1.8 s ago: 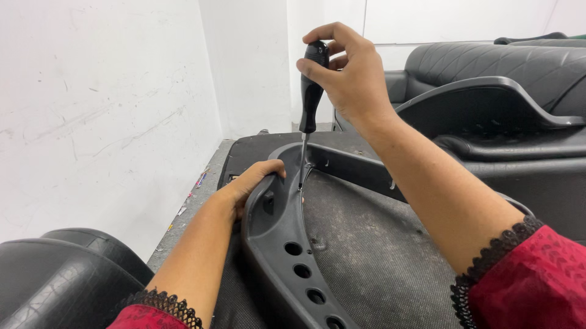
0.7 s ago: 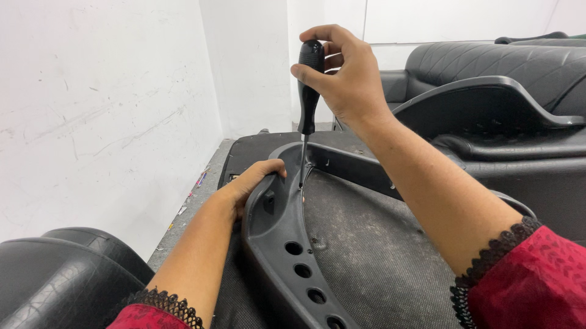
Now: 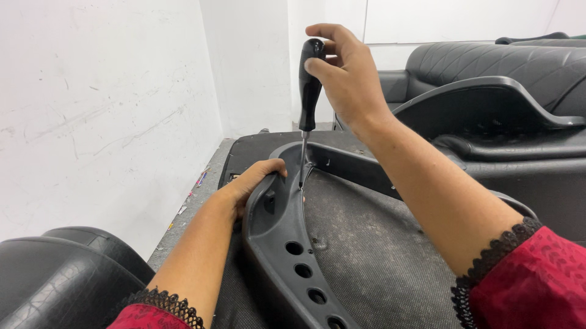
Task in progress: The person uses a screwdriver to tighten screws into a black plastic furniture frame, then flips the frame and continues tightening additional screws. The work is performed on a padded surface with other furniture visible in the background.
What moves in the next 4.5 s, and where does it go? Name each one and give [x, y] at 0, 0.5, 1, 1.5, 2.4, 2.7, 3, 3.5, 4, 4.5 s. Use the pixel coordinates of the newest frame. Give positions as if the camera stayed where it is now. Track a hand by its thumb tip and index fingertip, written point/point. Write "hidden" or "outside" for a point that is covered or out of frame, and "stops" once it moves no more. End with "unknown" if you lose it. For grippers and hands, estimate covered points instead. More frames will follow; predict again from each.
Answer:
right hand: [307, 62]/[306, 34] [306, 61]/[313, 30] [294, 92]/[298, 37] [299, 62]/[304, 43] [313, 55]/[306, 41] [308, 55]/[314, 47] [307, 50]/[301, 48] [307, 55]/[300, 34] [302, 54]/[303, 26] [303, 58]/[311, 43]

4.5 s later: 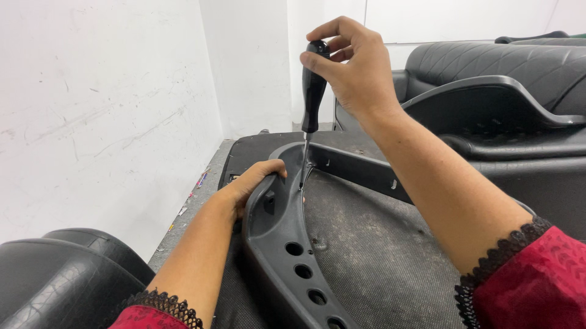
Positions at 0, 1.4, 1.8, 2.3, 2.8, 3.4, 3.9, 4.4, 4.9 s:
right hand: [303, 58]/[311, 44] [317, 56]/[308, 31] [303, 61]/[313, 42] [288, 84]/[306, 38] [298, 89]/[313, 37] [293, 85]/[298, 36] [294, 72]/[304, 38] [308, 58]/[301, 40] [313, 54]/[301, 41]

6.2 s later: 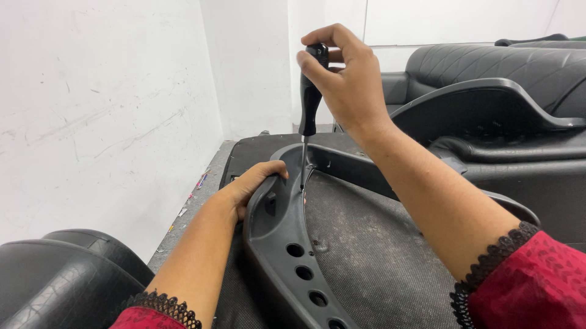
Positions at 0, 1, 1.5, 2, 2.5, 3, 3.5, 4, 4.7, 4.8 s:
black-handled screwdriver: [309, 116] [311, 114] [313, 114] [317, 114] [330, 94] [339, 83] [339, 83] [334, 84] [337, 176] [340, 193]
small black screw: [302, 188] [302, 188] [302, 188] [307, 189] [304, 173] [302, 165] [299, 163] [282, 148] hidden hidden
left hand: [286, 175]/[297, 190] [287, 173]/[297, 188] [287, 173]/[294, 188] [287, 174]/[297, 189] [288, 171]/[290, 146] [296, 174]/[300, 163] [295, 168]/[298, 165] [278, 151]/[280, 151] [282, 154]/[283, 151] [284, 156]/[285, 152]
right hand: [300, 55]/[303, 47] [308, 71]/[311, 34] [300, 99]/[309, 38] [305, 99]/[315, 42] [324, 73]/[342, 15] [335, 62]/outside [337, 60]/[372, 3] [338, 59]/[376, 11] [308, 156]/[316, 109] [309, 180]/[310, 137]

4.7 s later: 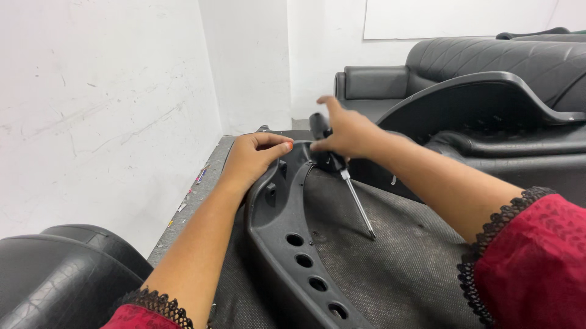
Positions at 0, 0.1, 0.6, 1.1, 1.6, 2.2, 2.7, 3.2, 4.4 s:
black-handled screwdriver: [343, 172] [346, 189] [351, 208] stops
small black screw: hidden hidden hidden [409, 162] hidden hidden hidden outside hidden
left hand: [288, 149]/[289, 145] [290, 150]/[291, 147] [346, 145]/[349, 149] [414, 155]/[413, 163] [539, 178]/[518, 191] outside outside outside outside
right hand: [314, 151]/[322, 103] [314, 176]/[315, 132] [346, 164]/[343, 145] [423, 171]/[419, 156] [533, 189]/[530, 185] outside outside outside outside

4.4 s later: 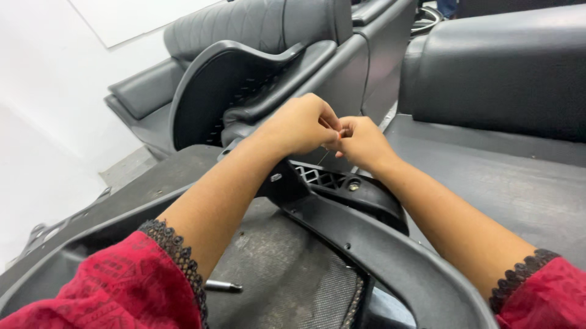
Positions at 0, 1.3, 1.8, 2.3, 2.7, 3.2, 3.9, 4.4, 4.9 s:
black-handled screwdriver: [218, 286] [140, 272] outside outside outside outside outside outside outside
black plastic chair frame with holes: [325, 224] [130, 326] outside outside outside outside outside stops
left hand: [330, 143]/[333, 132] [54, 261]/[66, 238] [31, 275]/[88, 256] [42, 278]/[96, 261] [33, 285]/[87, 264] [29, 286]/[84, 264] [34, 280]/[85, 262] [32, 282]/[81, 264] [31, 281]/[73, 269]
right hand: [321, 140]/[320, 134] [153, 260]/[120, 231] [52, 164]/[31, 85] [22, 172]/outside [7, 185]/outside outside [5, 201]/outside [15, 193]/outside outside

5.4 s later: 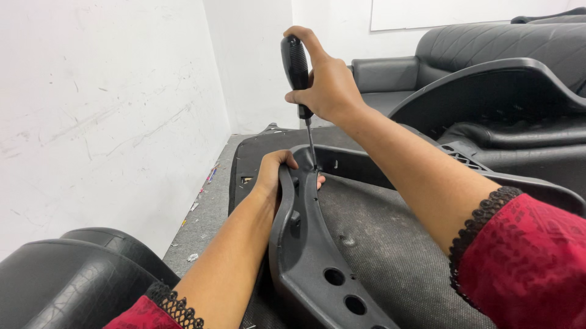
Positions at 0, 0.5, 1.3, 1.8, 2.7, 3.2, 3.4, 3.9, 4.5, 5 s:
black-handled screwdriver: [303, 103] [327, 101] [311, 101] [311, 102] [310, 103] [313, 103] [313, 103] [320, 102] [319, 103] [314, 101]
right hand: [290, 100]/[291, 34] [315, 97]/[338, 31] [302, 70]/[306, 36] [298, 60]/[306, 38] [295, 53]/[296, 33] [300, 61]/[305, 38] [304, 60]/[304, 39] [316, 55]/[326, 26] [311, 55]/[324, 36] [296, 58]/[312, 39]

